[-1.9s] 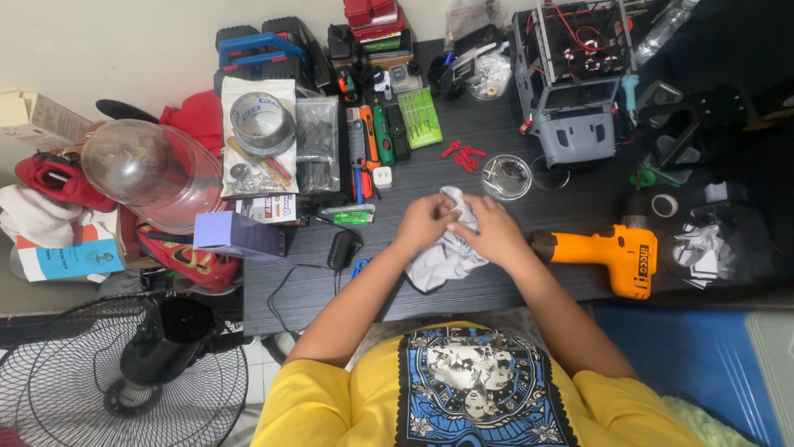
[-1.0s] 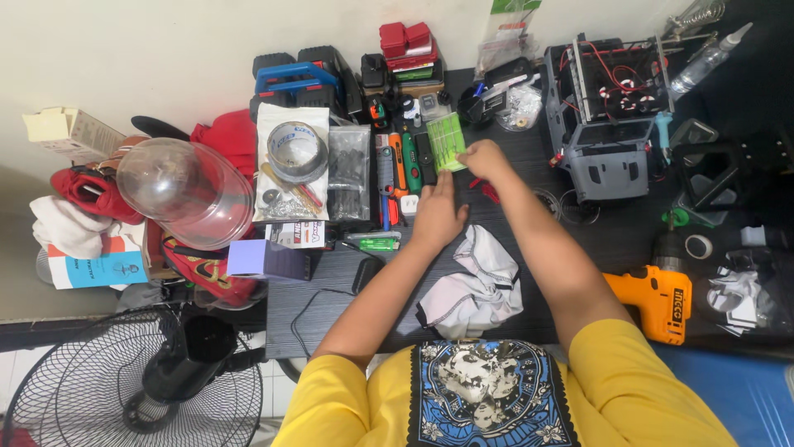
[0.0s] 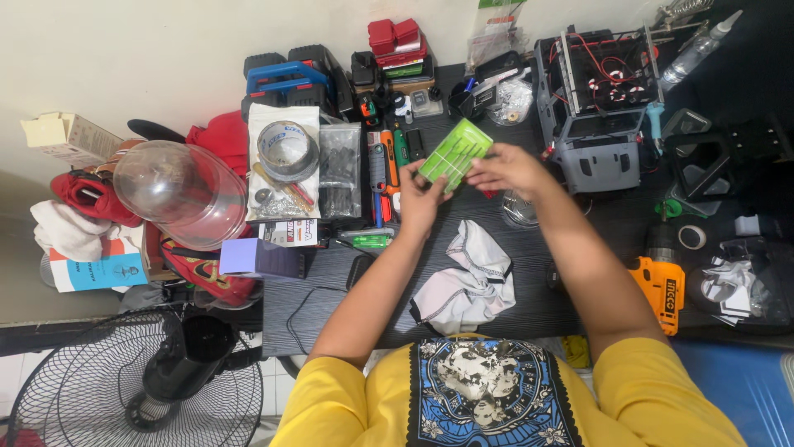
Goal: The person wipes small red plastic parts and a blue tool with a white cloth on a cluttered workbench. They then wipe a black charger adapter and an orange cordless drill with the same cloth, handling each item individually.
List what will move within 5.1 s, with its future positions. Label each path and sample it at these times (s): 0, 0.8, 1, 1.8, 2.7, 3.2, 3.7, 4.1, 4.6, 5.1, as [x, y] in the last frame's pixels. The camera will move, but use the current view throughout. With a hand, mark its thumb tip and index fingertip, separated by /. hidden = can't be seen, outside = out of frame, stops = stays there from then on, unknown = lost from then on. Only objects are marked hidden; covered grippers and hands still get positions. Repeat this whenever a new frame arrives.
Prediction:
white cloth: [466, 282] [466, 282] [466, 282] [466, 282] [462, 290] [465, 283] [471, 281] [468, 292] [471, 296] [472, 298]
green screwdriver set case: [455, 155] [456, 158] [453, 156] [441, 145] stops
small red plastic part: hidden hidden hidden hidden [481, 174] [469, 175] [474, 230] [473, 245] hidden hidden
left hand: [444, 177]/[426, 164] [447, 185]/[445, 176] [442, 180]/[438, 170] [454, 195]/[431, 178] [471, 182]/[472, 178] [473, 182]/[469, 165] [467, 244]/[466, 232] [470, 255]/[470, 243] [474, 262]/[471, 260] [475, 267]/[473, 267]
right hand: [478, 161]/[475, 158] [471, 169]/[465, 157] [466, 163]/[465, 154] [449, 154]/[466, 146] [489, 260]/[487, 246] [501, 247]/[500, 244] [516, 229]/[485, 214] [481, 239]/[474, 233] [481, 240]/[473, 235] [492, 235]/[489, 244]

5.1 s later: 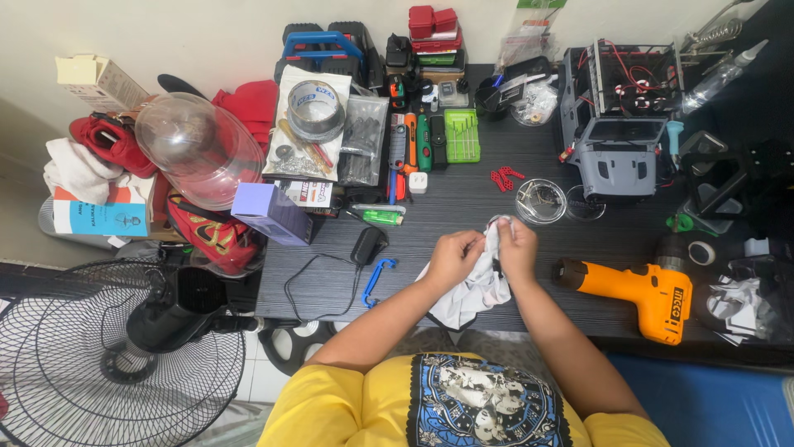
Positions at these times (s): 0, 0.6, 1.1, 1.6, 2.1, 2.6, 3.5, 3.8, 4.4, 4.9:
left hand: [484, 242]/[481, 243] [484, 252]/[482, 249] [483, 247]/[481, 246] [486, 247]/[485, 246] [483, 245]/[483, 245] [469, 225]/[466, 223] stops
right hand: [503, 219]/[498, 228] [495, 218]/[493, 229] [490, 221]/[490, 225] [503, 217]/[498, 233] [493, 221]/[491, 227] [476, 233]/[480, 229] [480, 234]/[483, 236] [486, 227]/[487, 230] [482, 227]/[483, 233] [479, 227]/[484, 232]

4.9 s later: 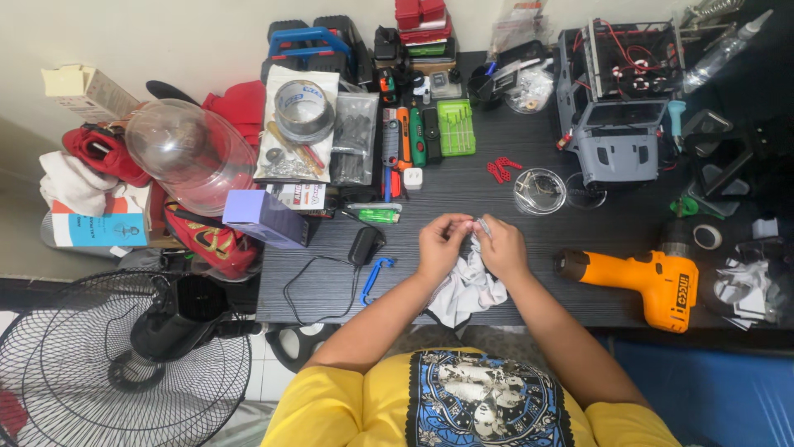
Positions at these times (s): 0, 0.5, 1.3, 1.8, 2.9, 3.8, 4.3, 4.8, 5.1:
small red plastic part: [471, 223] [466, 135] [462, 116] stops
small red plastic part: [511, 164] [511, 164] [511, 164] [511, 164] [500, 172] hidden hidden [470, 222] hidden
left hand: [469, 225]/[469, 219] [459, 128]/[457, 126] [460, 100]/[455, 95] [515, 159]/[512, 148] [509, 177]/[504, 169] [458, 225]/[457, 217] [467, 228]/[459, 230] stops
right hand: [477, 224]/[482, 228] [498, 209]/[498, 209] [488, 210]/[493, 215] [489, 212]/[492, 210] [508, 206]/[500, 203] [475, 232]/[472, 217] [477, 232]/[480, 224] [490, 215]/[483, 216] [472, 229]/[478, 229]

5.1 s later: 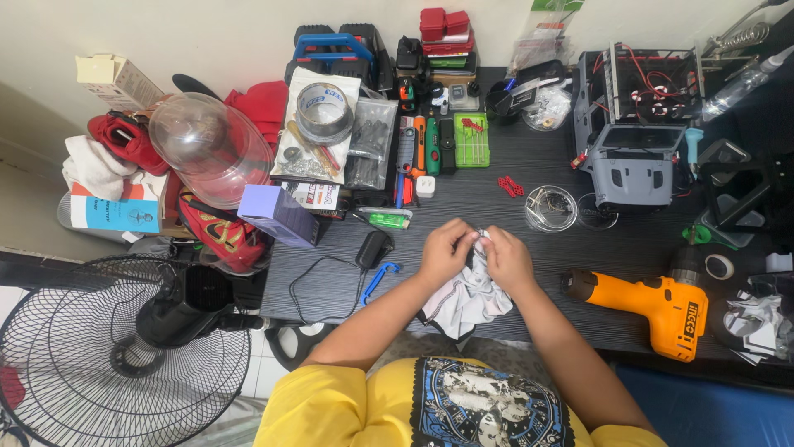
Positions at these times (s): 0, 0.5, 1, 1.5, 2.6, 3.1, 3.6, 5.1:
left hand: [475, 235]/[472, 237] [475, 232]/[472, 236] [478, 237]/[474, 238] [465, 224]/[464, 229] [480, 235]/[475, 236] [484, 241]/[483, 236] [482, 249]/[483, 243] [479, 239]/[484, 225]
right hand: [482, 238]/[488, 238] [490, 230]/[490, 239] [487, 237]/[488, 239] [493, 230]/[493, 241] [492, 233]/[490, 236] [498, 227]/[497, 235] [489, 229]/[498, 238] [484, 236]/[484, 236]

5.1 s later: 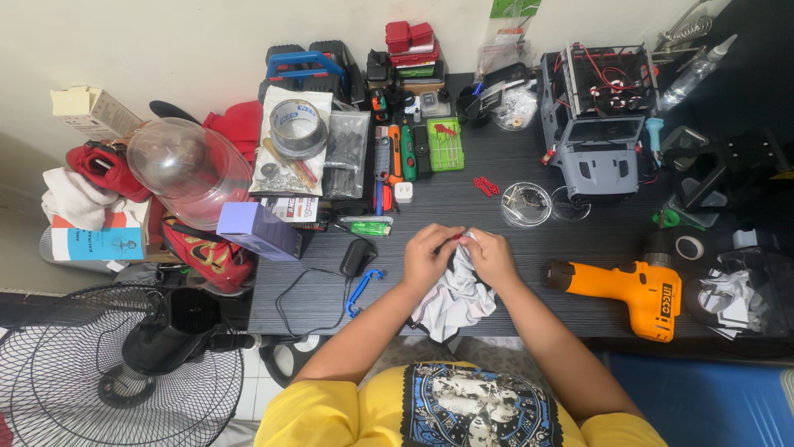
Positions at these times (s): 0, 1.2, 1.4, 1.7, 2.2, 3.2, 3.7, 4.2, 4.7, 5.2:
small red plastic part: [458, 236] [448, 137] stops
small red plastic part: [484, 187] [484, 187] [484, 187] [484, 187] [484, 187] [489, 188] [492, 188] [465, 232] [456, 238] hidden
left hand: [458, 242]/[461, 229] [443, 135]/[437, 134] [441, 138]/[434, 135] [444, 143]/[436, 133] [486, 186]/[486, 173] [494, 197]/[500, 184] [500, 189]/[502, 179] [464, 236]/[463, 232] [458, 242]/[454, 240] [454, 236]/[452, 240]
right hand: [464, 239]/[464, 238] [474, 231]/[480, 236] [473, 232]/[480, 237] [473, 231]/[481, 236] [473, 230]/[481, 236] [472, 230]/[476, 234] [478, 228]/[480, 231] [487, 223]/[473, 219] [467, 243]/[464, 237] [467, 242]/[467, 243]

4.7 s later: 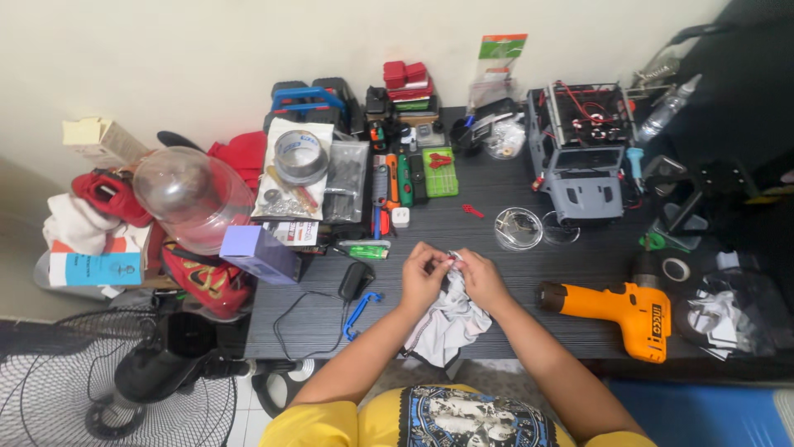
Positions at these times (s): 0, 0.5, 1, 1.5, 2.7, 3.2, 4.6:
right hand: [458, 263]/[455, 257] [458, 262]/[459, 263] [457, 261]/[460, 265] [455, 263]/[461, 266] [462, 259]/[465, 267] [459, 264]/[461, 266] [474, 249]/[474, 257]

